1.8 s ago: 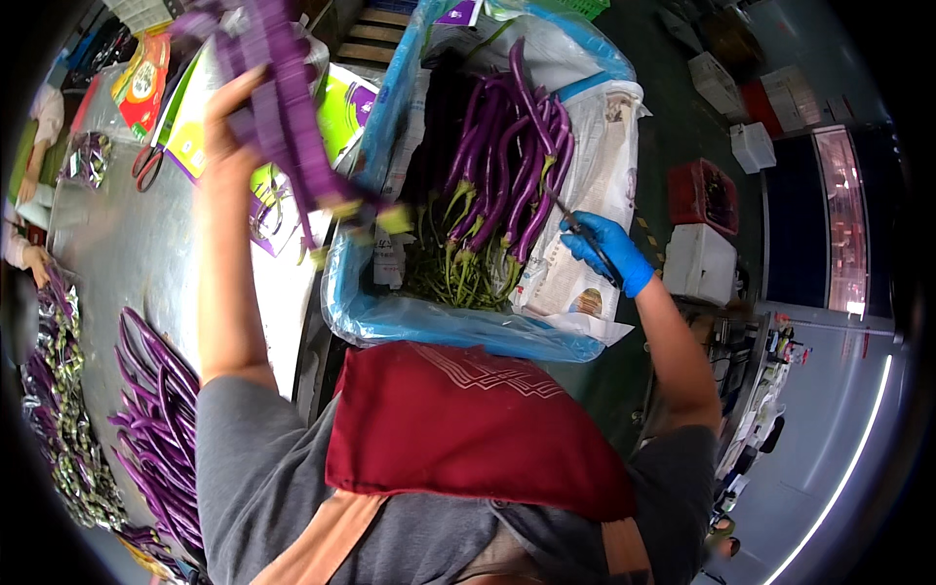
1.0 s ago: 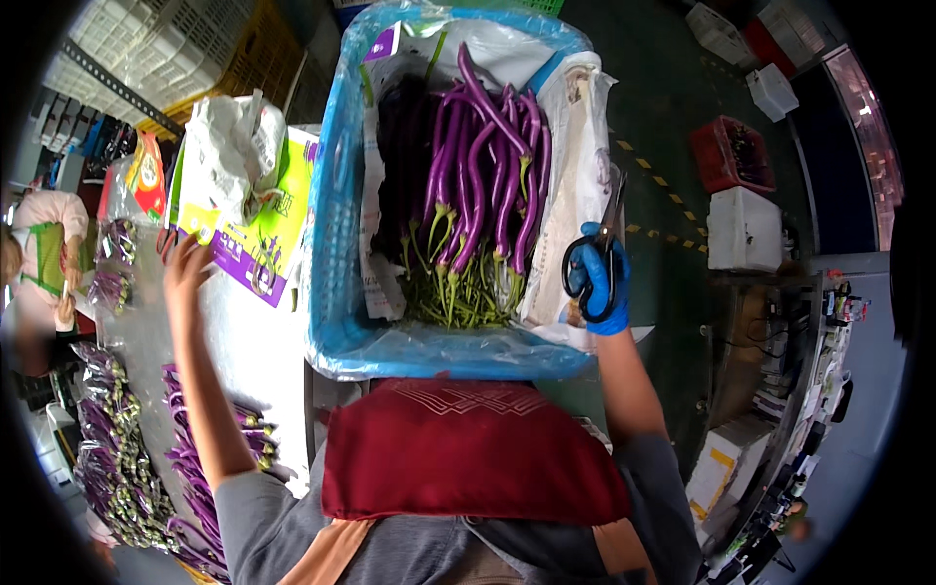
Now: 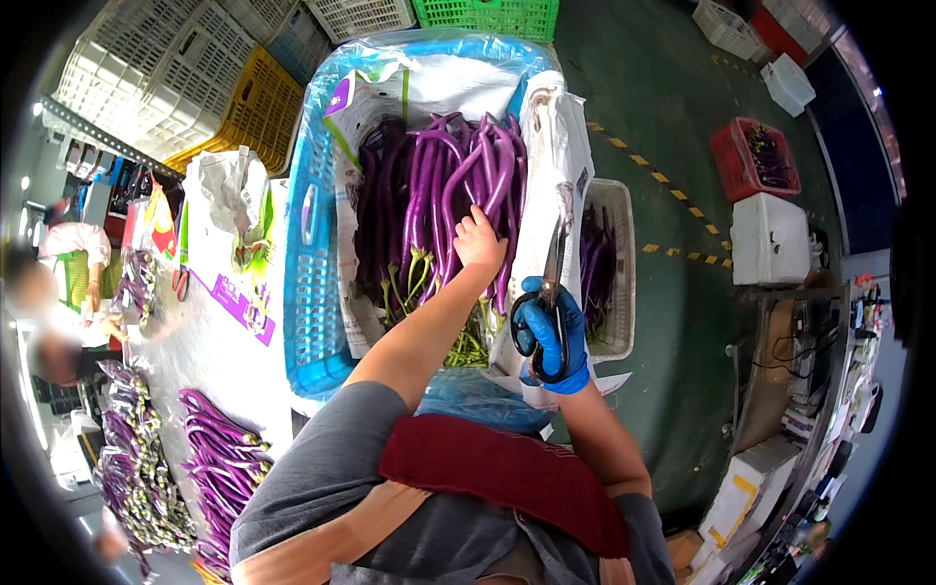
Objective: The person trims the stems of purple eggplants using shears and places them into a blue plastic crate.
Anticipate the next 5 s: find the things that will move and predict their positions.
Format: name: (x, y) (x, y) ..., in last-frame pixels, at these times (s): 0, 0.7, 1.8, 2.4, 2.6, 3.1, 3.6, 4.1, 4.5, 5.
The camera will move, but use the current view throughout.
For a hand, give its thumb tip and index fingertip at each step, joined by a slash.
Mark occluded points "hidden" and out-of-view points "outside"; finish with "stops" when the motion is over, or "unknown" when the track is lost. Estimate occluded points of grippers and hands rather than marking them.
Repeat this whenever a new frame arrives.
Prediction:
black-handled shears: (550, 292) (553, 291) (504, 323) (499, 331) (494, 327) (472, 312) (532, 300) (493, 317) (480, 312) (466, 305)
bunch of purple eggplants: (494, 183) (503, 183) (356, 196) (314, 220) (288, 236) (301, 252) (334, 206) (358, 214) (373, 217) (368, 211)
left hand: (500, 240)/(467, 205) (531, 238)/(500, 220) (339, 183)/(377, 150) (295, 208)/(339, 151) (263, 226)/(309, 162) (280, 233)/(331, 165) (349, 177)/(367, 165) (376, 181)/(389, 180) (397, 185)/(401, 182) (399, 182)/(395, 178)
right hand: (528, 312)/(528, 281) (529, 304)/(533, 277) (496, 344)/(489, 322) (495, 350)/(497, 325) (486, 348)/(496, 320) (456, 332)/(453, 304) (517, 324)/(517, 293) (489, 344)/(494, 310) (485, 324)/(487, 304) (481, 309)/(478, 293)

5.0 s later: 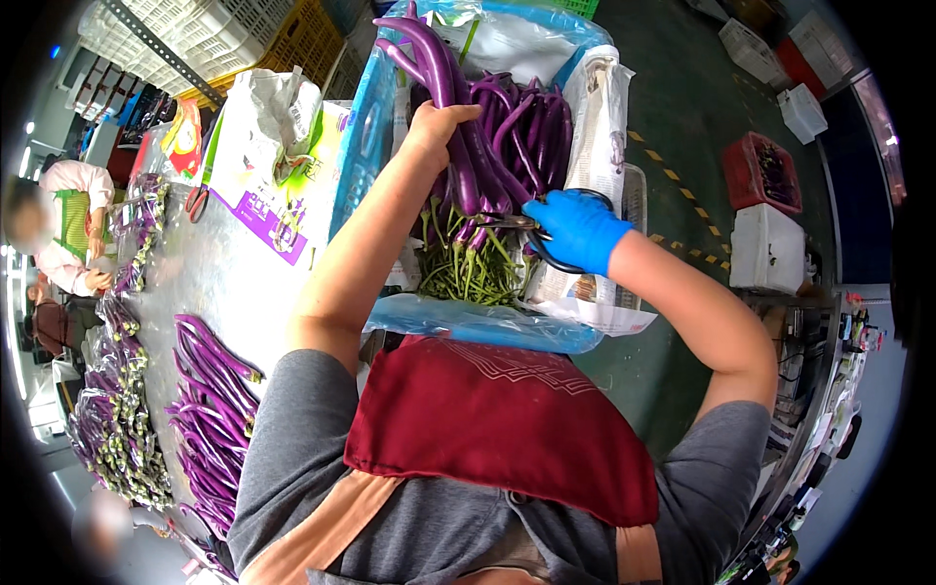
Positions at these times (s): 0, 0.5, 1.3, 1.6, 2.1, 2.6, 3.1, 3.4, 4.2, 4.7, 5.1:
black-handled shears: (526, 225) (585, 210) (609, 202) (599, 209) (588, 214) (587, 206) (588, 200) (584, 201) (553, 164) (497, 181) (495, 167)
bunch of purple eggplants: (453, 120) (263, 139) (220, 361) (220, 361) hidden hidden hidden hidden hidden hidden hidden
bunch of purple eggplants: hidden hidden hidden hidden (469, 137) (447, 137) (433, 97) (400, 49) (461, 104) (461, 124) (434, 120)
left hand: (476, 106)/(469, 104) (287, 138)/(277, 128) (305, 220)/(302, 205) (502, 214)/(482, 198) (493, 166)/(465, 126) (458, 152)/(459, 138) (453, 120)/(456, 94) (411, 49)/(430, 51) (453, 124)/(468, 108) (439, 145)/(493, 132) (410, 131)/(483, 122)
right hand: (541, 229)/(538, 216) (566, 215)/(563, 203) (585, 207)/(589, 188) (591, 210)/(584, 193) (601, 210)/(581, 197) (600, 207)/(581, 192) (574, 213)/(572, 192) (564, 208)/(561, 185) (519, 190)/(526, 144) (482, 209)/(477, 169) (480, 198)/(486, 166)

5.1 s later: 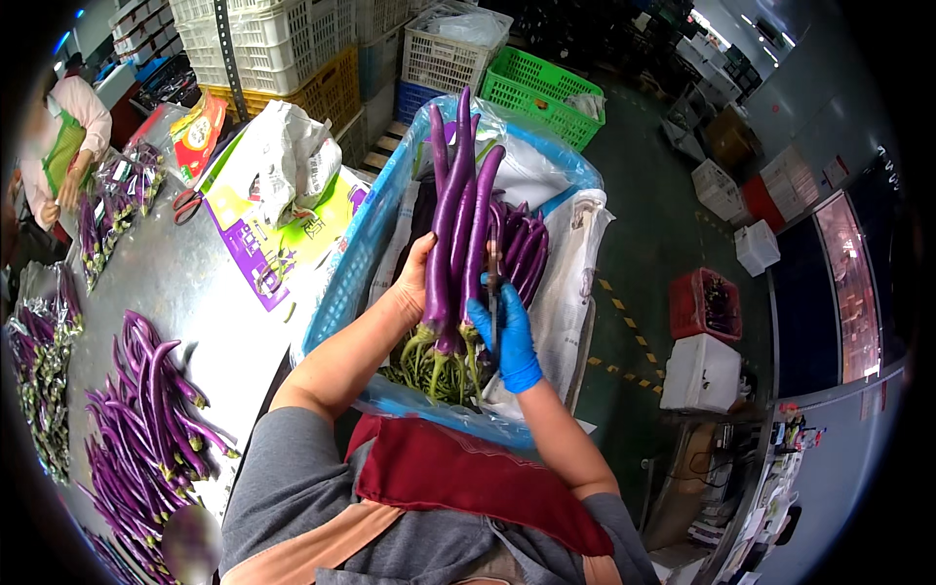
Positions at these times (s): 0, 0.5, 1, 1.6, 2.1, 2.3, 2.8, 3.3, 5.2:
black-handled shears: (493, 281) (514, 292) (532, 309) (529, 354) (540, 360) (529, 357) (548, 358) (542, 362) (541, 310)
bunch of purple eggplants: (456, 227) (453, 234) (437, 233) (441, 241) (446, 250) (448, 250) (439, 248) (431, 245) (142, 421)
left hand: (433, 230)/(490, 238) (435, 229)/(474, 230) (422, 227)/(472, 228) (443, 226)/(468, 235) (455, 233)/(474, 238) (455, 237)/(480, 244) (458, 235)/(465, 237) (456, 232)/(452, 226) (125, 423)/(112, 418)
right hand: (474, 305)/(485, 278) (488, 304)/(501, 273) (523, 314)/(517, 297) (519, 363)/(520, 343) (534, 375)/(529, 355) (531, 371)/(524, 351) (543, 378)/(535, 354) (531, 373)/(532, 354) (541, 301)/(526, 301)

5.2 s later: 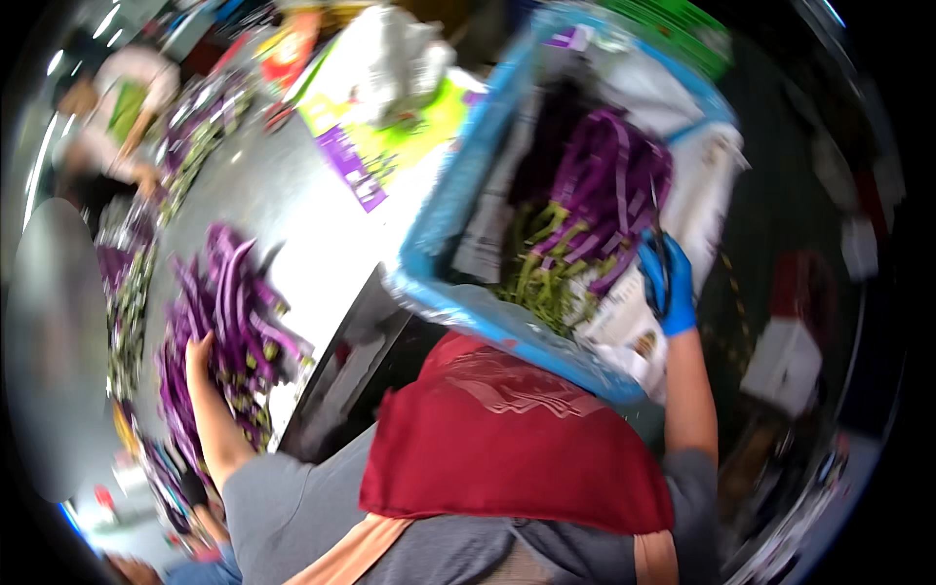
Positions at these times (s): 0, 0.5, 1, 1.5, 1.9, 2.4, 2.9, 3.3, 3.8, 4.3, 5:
black-handled shears: (660, 249) (705, 260) (696, 253) (696, 266) (691, 263) (685, 263) (682, 257) (673, 252) stops
bunch of purple eggplants: (219, 329) (334, 250) hidden hidden hidden hidden hidden hidden hidden hidden hidden
bunch of purple eggplants: hidden hidden hidden hidden hidden (565, 157) (564, 150) (577, 117) (586, 166) (593, 165) (598, 169)
left hand: (200, 333)/(187, 329) (648, 435)/(698, 428) (651, 280)/(674, 273) (544, 146)/(517, 123) (543, 145)/(516, 128) (582, 157)/(563, 119) (580, 153)/(571, 127) (593, 115)/(603, 116) (595, 184)/(572, 131) (598, 187)/(580, 132) (597, 197)/(591, 139)
right hand: (661, 238)/(645, 235) (694, 253)/(701, 238) (700, 260)/(696, 240) (700, 265)/(686, 246) (697, 264)/(685, 244) (689, 261)/(678, 246) (690, 258)/(679, 242) (686, 250)/(675, 236) stops

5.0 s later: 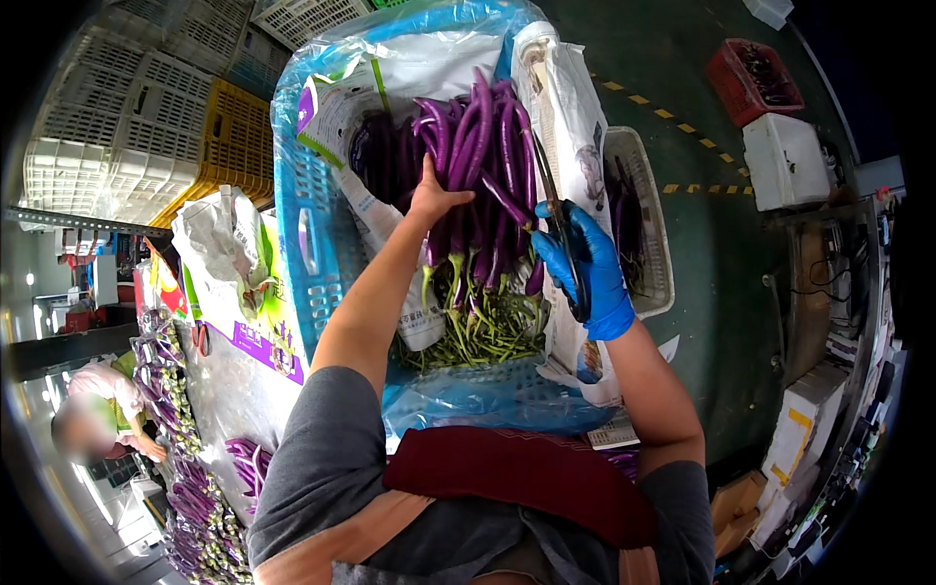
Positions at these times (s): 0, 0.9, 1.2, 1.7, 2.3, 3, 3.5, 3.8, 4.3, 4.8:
black-handled shears: (560, 224) (522, 261) (532, 340) (547, 356) (550, 342) (485, 339) (532, 330) (530, 323) (534, 323) (518, 324)
bunch of purple eggplants: (456, 173) (300, 180) (238, 242) (220, 264) (293, 243) (362, 203) (361, 208) (345, 214) (324, 228) (335, 222)
torn newspaper piece: (420, 314) (431, 351) (435, 362) (392, 351) stops
left hand: (475, 199)/(429, 150) (293, 196)/(357, 145) (228, 226)/(297, 162) (232, 247)/(249, 177) (289, 237)/(318, 179) (355, 202)/(399, 171) (372, 200)/(366, 159) (360, 197)/(356, 167) (325, 207)/(334, 168) (351, 208)/(326, 161)
right hand: (569, 219)/(551, 207) (514, 285)/(498, 261) (525, 357)/(526, 322) (558, 369)/(550, 349) (527, 330)/(511, 343) (483, 335)/(470, 341) (531, 355)/(531, 327) (533, 348)/(534, 312) (526, 353)/(532, 314) (510, 354)/(508, 316)

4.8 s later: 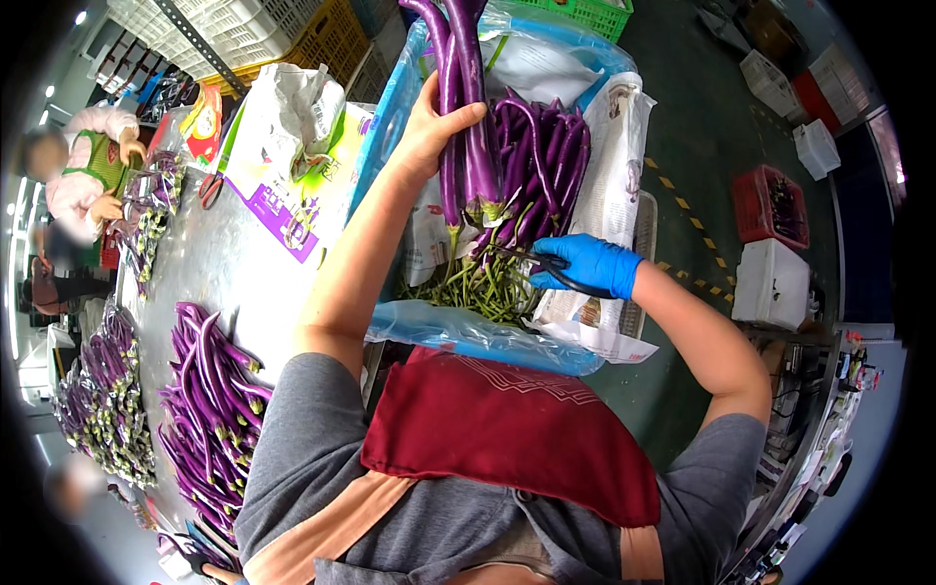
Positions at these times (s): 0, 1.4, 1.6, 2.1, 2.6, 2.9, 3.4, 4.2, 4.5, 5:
black-handled shears: (544, 262) (621, 220) (621, 225) (607, 228) (610, 229) (598, 229) (749, 227) (701, 307) (688, 304) (694, 280)
bunch of purple eggplants: (465, 110) (199, 389) (199, 389) hidden hidden hidden hidden hidden hidden hidden
long purple eggplant: hidden hidden hidden (517, 183) (518, 177) (544, 134) (734, 162) hidden hidden hidden
hooked purple eggplant: (537, 146) (537, 146) (537, 146) (537, 146) (537, 146) (537, 146) (537, 146) (560, 117) (549, 148) (533, 153)
torn newspaper piece: (429, 241) (429, 241) (429, 241) (408, 263) (427, 247) (427, 247) (427, 247) (427, 247) hidden hidden
left hand: (482, 107)/(463, 75) (151, 328)/(140, 327) (322, 194)/(323, 169) (407, 280)/(408, 270) (497, 227)/(484, 231) (532, 253)/(523, 242) (539, 233)/(535, 233) (561, 157)/(556, 152) (561, 145)/(564, 162) (529, 135)/(557, 156)
right hand: (532, 281)/(535, 257) (602, 220)/(605, 205) (602, 223)/(607, 207) (593, 231)/(595, 211) (597, 230)/(595, 214) (589, 227)/(579, 213) (726, 233)/(734, 209) (688, 302)/(702, 288) (675, 301)/(688, 288) (679, 279)/(690, 262)

